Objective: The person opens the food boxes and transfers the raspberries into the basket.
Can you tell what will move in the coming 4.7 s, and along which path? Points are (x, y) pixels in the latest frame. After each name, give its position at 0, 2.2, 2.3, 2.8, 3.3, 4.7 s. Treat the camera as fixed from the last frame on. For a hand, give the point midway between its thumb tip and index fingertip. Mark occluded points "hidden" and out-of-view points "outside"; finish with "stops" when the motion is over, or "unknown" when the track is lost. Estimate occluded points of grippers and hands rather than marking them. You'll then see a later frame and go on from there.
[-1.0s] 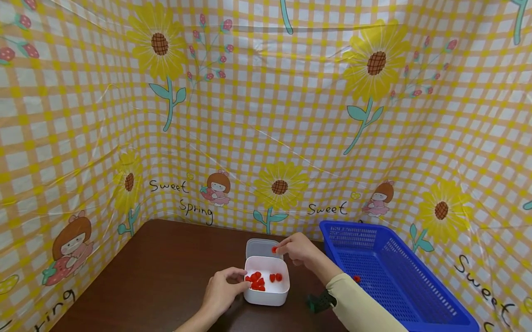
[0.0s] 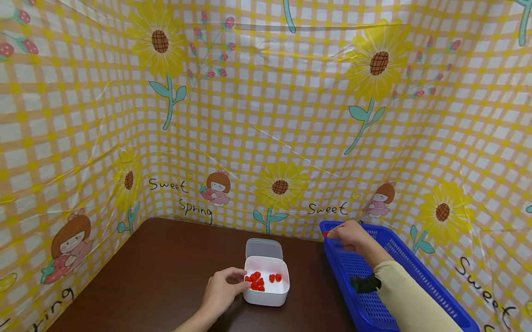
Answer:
red raspberry: (326, 234) (369, 273) stops
right hand: (340, 235) (386, 256) (382, 252) (351, 238) (323, 238) (275, 267)

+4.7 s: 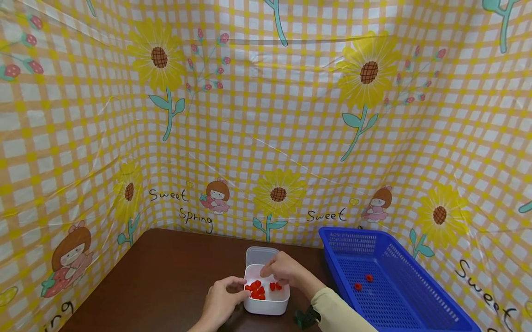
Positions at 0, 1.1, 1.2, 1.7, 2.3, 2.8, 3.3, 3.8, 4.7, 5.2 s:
red raspberry: hidden hidden hidden hidden hidden hidden hidden hidden (254, 278) (264, 265)
right hand: (274, 273) (270, 283) (270, 282) (272, 280) (276, 279) (272, 280) (268, 279) (268, 281) (270, 277) (279, 262)

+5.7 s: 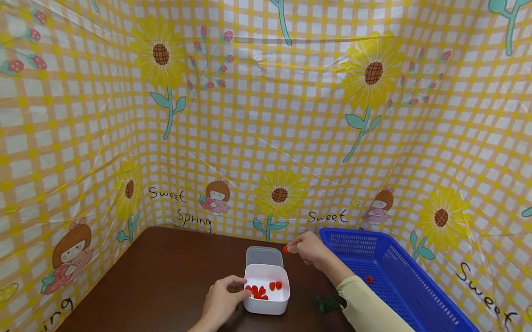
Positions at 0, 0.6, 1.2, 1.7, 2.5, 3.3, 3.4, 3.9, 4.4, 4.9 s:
red raspberry: (286, 249) (318, 240) (347, 244) (361, 259) (357, 276) (348, 278) stops
right hand: (301, 247) (332, 237) (363, 247) (377, 258) (381, 262) (347, 244) (342, 243) (320, 245) (301, 254) (287, 263)

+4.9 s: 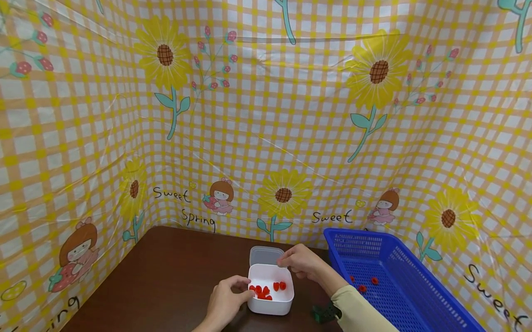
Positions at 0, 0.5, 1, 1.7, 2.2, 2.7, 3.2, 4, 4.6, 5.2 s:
red raspberry: hidden hidden hidden hidden hidden hidden hidden (251, 282) (256, 272) (269, 263)
right hand: (291, 263) (276, 269) (271, 275) (267, 284) (267, 286) (267, 286) (267, 285) (265, 279) (270, 269) (283, 262)

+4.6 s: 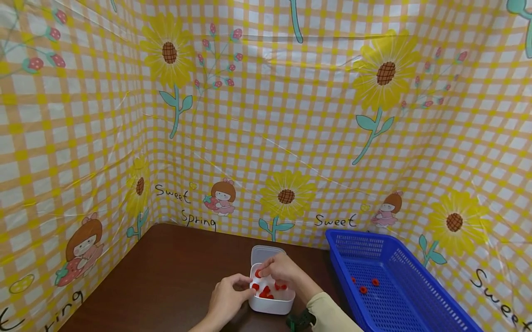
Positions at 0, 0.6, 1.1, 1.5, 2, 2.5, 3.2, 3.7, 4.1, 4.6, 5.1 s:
red raspberry: (258, 274) (272, 265) (302, 251) (328, 247) (357, 251) (373, 261) (377, 271) (361, 282) stops
right hand: (273, 271) (287, 264) (316, 250) (341, 243) (367, 250) (389, 261) (395, 268) (382, 259) (350, 243) (320, 246) (298, 256)

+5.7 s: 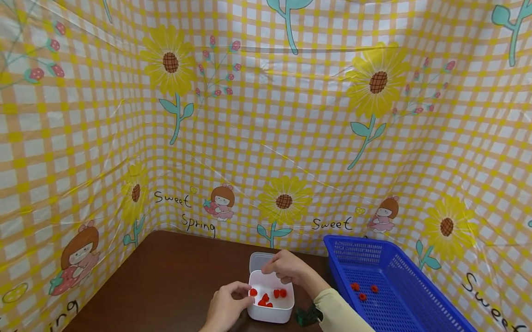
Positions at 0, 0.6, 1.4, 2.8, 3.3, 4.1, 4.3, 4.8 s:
red raspberry: (253, 292) (253, 292) (253, 292) (252, 294) (252, 292) (260, 274) (267, 267) (288, 250)
right hand: (277, 270) (271, 280) (268, 288) (269, 291) (268, 290) (275, 273) (282, 265) (303, 249)

